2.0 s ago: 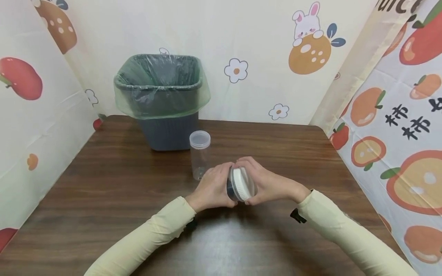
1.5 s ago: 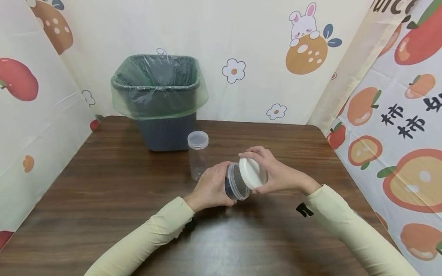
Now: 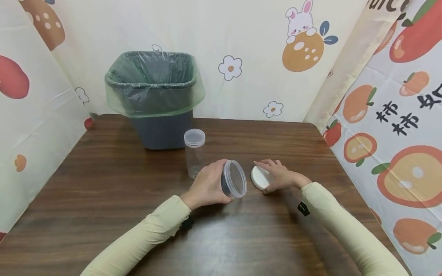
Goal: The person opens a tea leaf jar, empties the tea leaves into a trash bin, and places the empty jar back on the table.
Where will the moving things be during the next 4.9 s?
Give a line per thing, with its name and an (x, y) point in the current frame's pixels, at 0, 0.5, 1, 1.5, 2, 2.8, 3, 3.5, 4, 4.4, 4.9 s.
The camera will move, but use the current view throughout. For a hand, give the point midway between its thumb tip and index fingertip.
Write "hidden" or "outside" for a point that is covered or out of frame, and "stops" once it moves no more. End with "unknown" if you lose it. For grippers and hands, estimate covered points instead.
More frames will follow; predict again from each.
wide clear plastic jar: (227, 181) (228, 181) (216, 184) (178, 183) (140, 156) (133, 75) (138, 64) (144, 54) (142, 51) (143, 52) (145, 54)
right hand: (259, 178) (260, 178) (257, 172) (248, 142) (237, 118) (224, 69) (220, 62) (206, 54) unknown

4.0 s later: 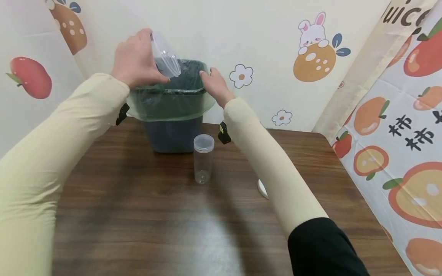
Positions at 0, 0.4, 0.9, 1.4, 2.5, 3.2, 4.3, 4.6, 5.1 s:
wide clear plastic jar: (159, 58) (159, 59) (161, 61) (163, 64) (164, 67) stops
left hand: (158, 55) (159, 56) (161, 59) (163, 63) stops

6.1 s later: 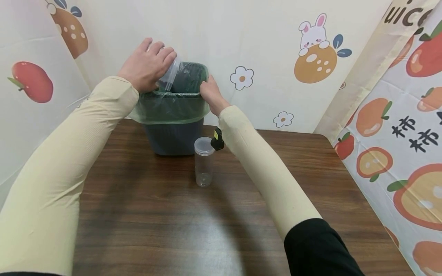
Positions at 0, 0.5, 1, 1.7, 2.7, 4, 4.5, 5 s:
wide clear plastic jar: (164, 71) (164, 72) (166, 74) (168, 78) (166, 67) (168, 65) (169, 76) (168, 95)
left hand: (163, 67) (162, 68) (164, 67) (165, 71) (166, 63) (166, 63) (168, 74) (166, 95)
right hand: (204, 75) (203, 76) (203, 76) (203, 76) (206, 75) (236, 98) (247, 116) (257, 135)

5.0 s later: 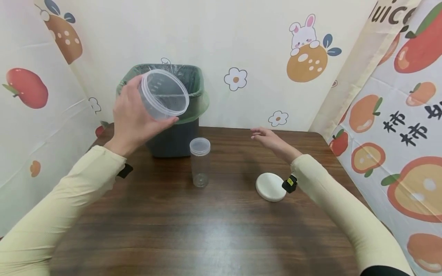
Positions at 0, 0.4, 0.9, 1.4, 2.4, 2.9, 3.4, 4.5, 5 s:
wide clear plastic jar: (161, 97) (163, 119) (159, 136) (160, 146) (160, 159) (167, 174) (185, 191) (216, 193) (218, 193)
white round jar lid: (271, 187) (271, 187) (271, 187) (270, 186) (267, 187) (264, 184) (260, 181) (246, 187) (240, 187)
left hand: (159, 96) (161, 118) (157, 136) (157, 146) (158, 160) (165, 177) (184, 193) (219, 195) (222, 194)
right hand: (252, 134) (257, 147) (261, 164) (261, 179) (262, 186) (261, 183) (255, 180) (233, 187) (229, 192)

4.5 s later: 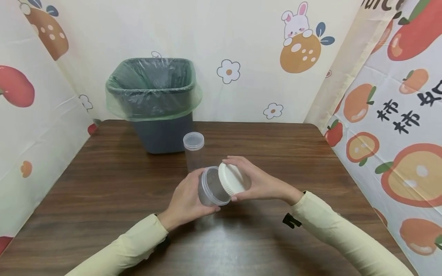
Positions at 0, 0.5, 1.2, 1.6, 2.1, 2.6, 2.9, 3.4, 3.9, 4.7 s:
white round jar lid: (233, 180) (229, 182) (227, 183) (227, 181) (225, 178) stops
left hand: (214, 190) (217, 189) (220, 188) (220, 185) (218, 182) stops
right hand: (228, 181) (224, 186) (223, 188) (222, 185) (221, 179) (222, 173) (221, 171) (228, 181) (224, 185) (223, 178)

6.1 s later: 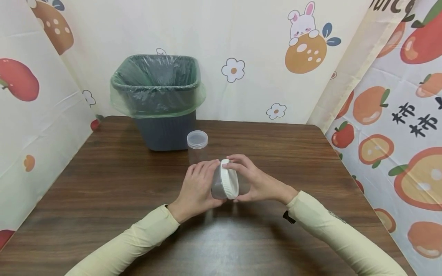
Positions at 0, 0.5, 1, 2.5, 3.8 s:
wide clear plastic jar: (217, 182) (217, 182) (217, 183) (235, 177) hidden
white round jar lid: (230, 179) (230, 180) (231, 179) (242, 170) hidden
left hand: (222, 183) (223, 183) (222, 183) (238, 174) unknown
right hand: (229, 186) (229, 185) (231, 186) (242, 175) unknown

